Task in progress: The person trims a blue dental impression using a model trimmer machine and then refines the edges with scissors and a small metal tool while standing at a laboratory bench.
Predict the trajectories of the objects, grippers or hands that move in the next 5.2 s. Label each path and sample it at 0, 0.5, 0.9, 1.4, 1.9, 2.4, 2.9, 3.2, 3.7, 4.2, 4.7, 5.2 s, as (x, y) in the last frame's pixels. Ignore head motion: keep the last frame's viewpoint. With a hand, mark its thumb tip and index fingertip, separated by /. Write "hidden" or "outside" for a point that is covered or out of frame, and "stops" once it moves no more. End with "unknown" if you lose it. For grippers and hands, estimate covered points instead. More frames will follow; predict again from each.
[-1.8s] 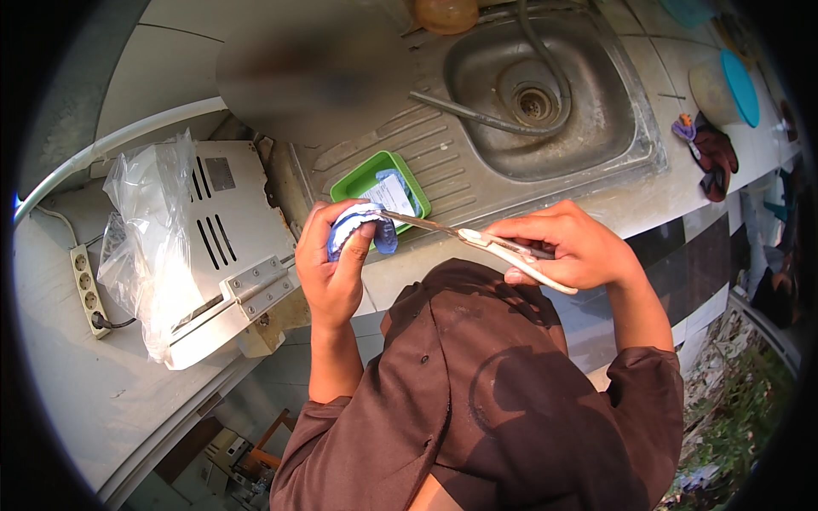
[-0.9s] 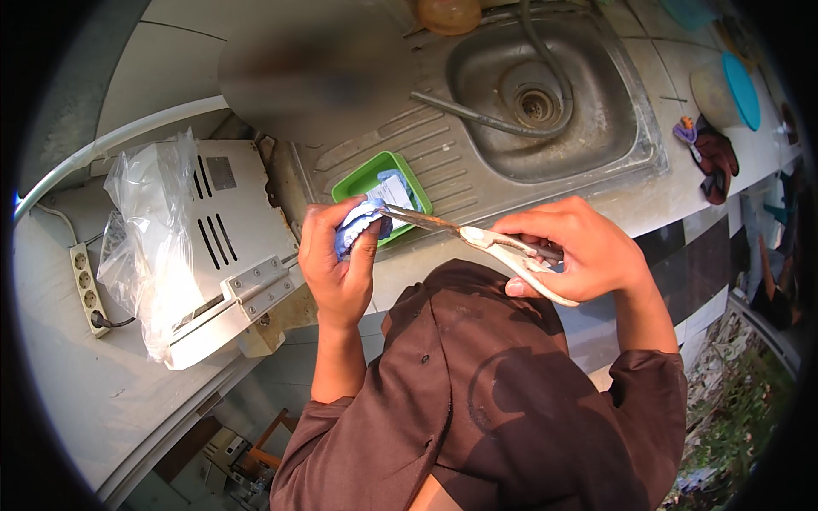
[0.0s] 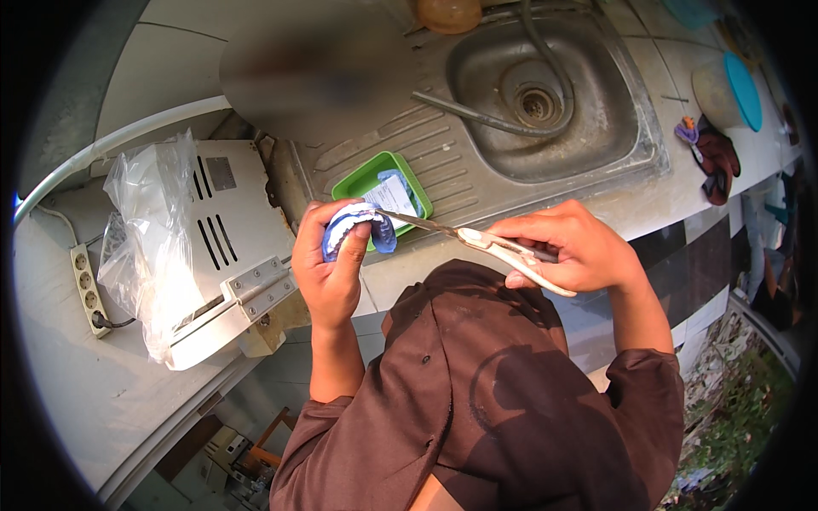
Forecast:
blue dental cast: (358, 224) (365, 221) (370, 219) (371, 219) (365, 222) (370, 220) (373, 221) (375, 222) (376, 223) (377, 225) (369, 227) (360, 228)
left hand: (367, 224)/(355, 205) (378, 223)/(362, 202) (381, 220)/(368, 201) (381, 221)/(369, 202) (375, 220)/(364, 204) (379, 222)/(369, 202) (381, 223)/(371, 202) (381, 222)/(373, 202) (384, 222)/(373, 205) (385, 224)/(375, 207) (381, 224)/(368, 209) (375, 224)/(358, 210)

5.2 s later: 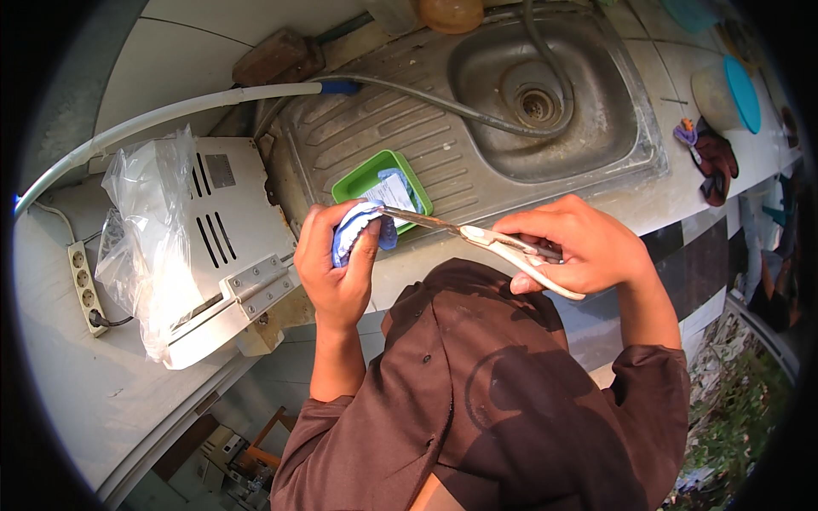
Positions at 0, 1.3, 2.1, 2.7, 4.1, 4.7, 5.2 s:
blue dental cast: (362, 226) (377, 240) (381, 229) (385, 220) (385, 239) (383, 254) (389, 258)
white-handled scissors: (474, 234) (524, 228) (530, 223) (530, 223) hidden hidden hidden
long metal nail: (674, 101) (674, 101) (667, 91) (466, 101) (396, 221) (422, 245) (417, 229)
left hand: (377, 222)/(360, 207) (374, 238)/(374, 228) (381, 225)/(381, 221) (387, 217)/(390, 205) (398, 238)/(390, 228) (392, 252)/(396, 238) (399, 258)/(403, 243)
right hand: (516, 296)/(497, 235) (553, 246)/(549, 235) (671, 95)/(670, 91) (528, 169)/(504, 116) (422, 235)/(417, 218) (444, 245)/(411, 230) (444, 239)/(426, 220)

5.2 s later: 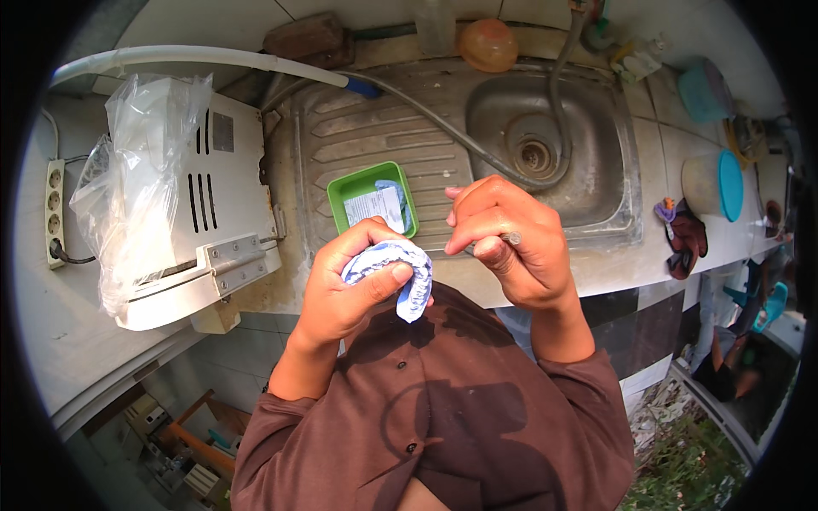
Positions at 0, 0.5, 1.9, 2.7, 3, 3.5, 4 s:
long metal nail: (476, 247) (477, 270) (459, 276) (468, 265) (482, 258) (499, 261) (486, 256)
left hand: (404, 268)/(407, 255) (399, 254)/(391, 231) (400, 262)/(398, 229) (404, 270)/(409, 238) (410, 269)/(413, 240) (411, 266)/(407, 246) (414, 269)/(408, 253)
right hand: (454, 260)/(443, 239) (465, 297)/(455, 264) (437, 304)/(445, 268) (439, 301)/(454, 263) (448, 292)/(461, 259) (461, 304)/(449, 259) (440, 280)/(443, 256)

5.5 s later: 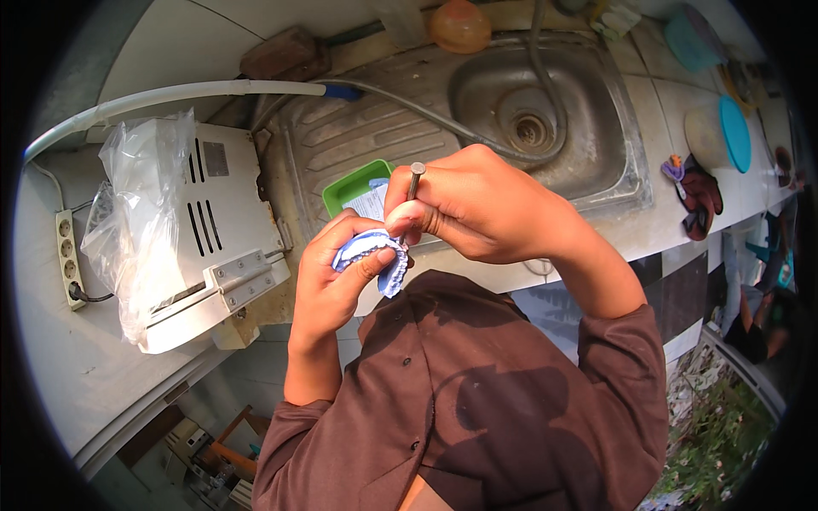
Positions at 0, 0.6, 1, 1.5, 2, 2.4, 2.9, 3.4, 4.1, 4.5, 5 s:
blue dental cast: (376, 253) (365, 242) (360, 255) (371, 259) (385, 264) (368, 272) (366, 273) (366, 269) (371, 274) (357, 270) (352, 283)
long metal nail: (410, 199) (421, 211) (426, 254) (414, 249) (425, 242) (463, 268) (436, 242) (447, 252) (434, 243) (424, 247) (469, 285)
left hand: (394, 251)/(392, 240) (384, 243)/(381, 230) (376, 253)/(377, 238) (387, 259)/(389, 243) (389, 255)/(406, 239) (379, 285)/(387, 247) (369, 264)/(385, 251) (373, 264)/(382, 246) (388, 276)/(388, 254) (364, 268)/(377, 248) (390, 300)/(358, 258)
right hand: (398, 223)/(400, 217) (404, 229)/(418, 225) (423, 249)/(394, 238) (423, 241)/(394, 231) (435, 247)/(401, 236) (417, 283)/(403, 259) (410, 275)/(385, 238) (417, 256)/(392, 247) (418, 260)/(397, 246) (405, 258)/(381, 248) (409, 285)/(387, 267)

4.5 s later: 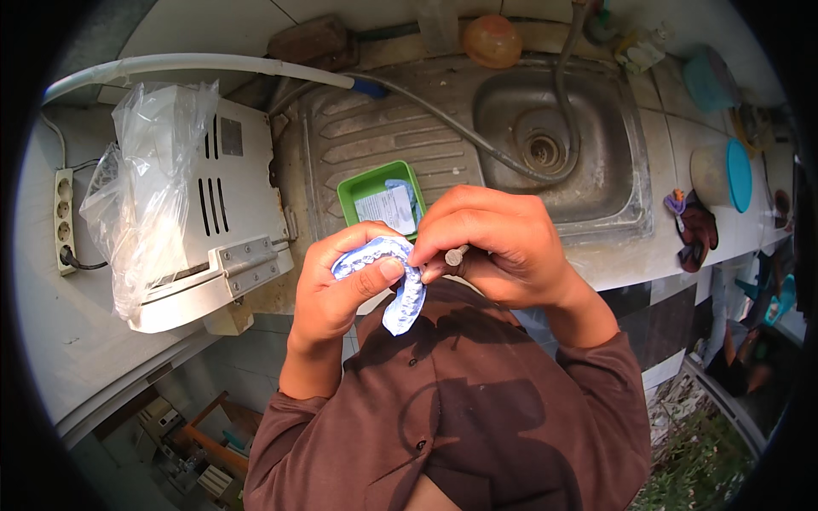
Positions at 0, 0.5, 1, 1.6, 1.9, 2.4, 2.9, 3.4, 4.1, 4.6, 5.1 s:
blue dental cast: (386, 268) (385, 281) (388, 263) (375, 242) (383, 250) (388, 252) (386, 253) (382, 257) (311, 311) (298, 332) (314, 319)
long metal nail: (459, 253) (503, 293) (492, 287) (508, 202) (520, 197) (537, 208) (538, 216) (527, 210) (439, 122) (492, 136) (668, 159)
small white plaster fragment: hidden hidden hidden (449, 220) (485, 227) (494, 242) (482, 246) (468, 222) hidden hidden hidden
left hand: (396, 267)/(407, 249) (419, 302)/(396, 257) (416, 263)/(397, 225) (361, 243)/(384, 215) (372, 249)/(396, 226) (380, 249)/(398, 225) (378, 252)/(397, 229) (369, 257)/(389, 228) (304, 315)/(312, 292) (287, 335)/(292, 314) (301, 321)/(309, 299)
right hand: (435, 262)/(420, 250) (440, 288)/(432, 268) (427, 260)/(435, 240) (467, 211)/(466, 214) (515, 215)/(479, 208) (526, 237)/(474, 228) (506, 250)/(465, 221) (468, 225)/(463, 200) (432, 132)/(426, 118) (475, 134)/(480, 121) (679, 164)/(686, 163)

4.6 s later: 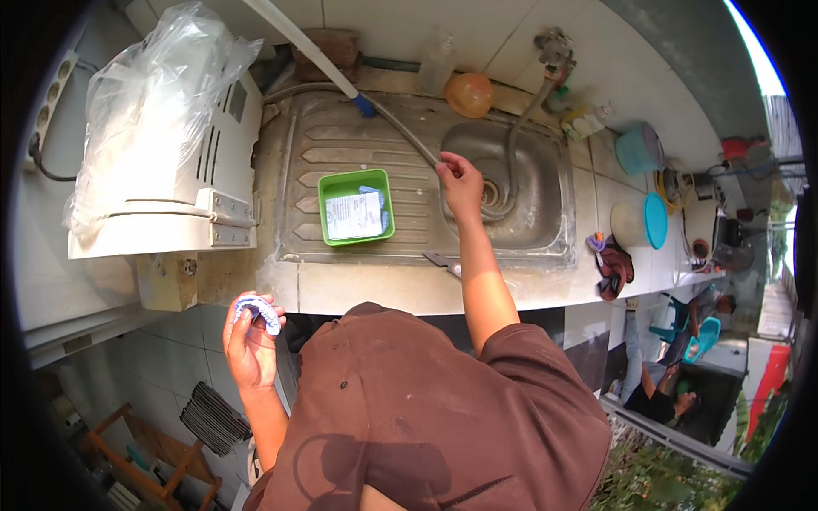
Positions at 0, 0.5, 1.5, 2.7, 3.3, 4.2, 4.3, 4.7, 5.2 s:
blue dental cast: (257, 310) (283, 294) (163, 267) (159, 254) (160, 259) (153, 263) hidden hidden hidden
long metal nail: (455, 171) (592, 214) hidden hidden hidden hidden hidden hidden hidden
left hand: (245, 310)/(252, 290) (271, 293)/(279, 274) (157, 274)/(167, 274) (152, 257)/(160, 251) (155, 258)/(162, 259) (150, 269)/(158, 260) (152, 270)/(160, 262) (152, 264)/(160, 262) (152, 261)/(159, 259)
right hand: (443, 167)/(448, 157) (602, 218)/(608, 218) (170, 275)/(175, 274) (166, 255)/(167, 264) (167, 256)/(168, 265) (167, 264)/(173, 272) (169, 266)/(174, 272) (170, 264)/(174, 267) (167, 257)/(173, 267)

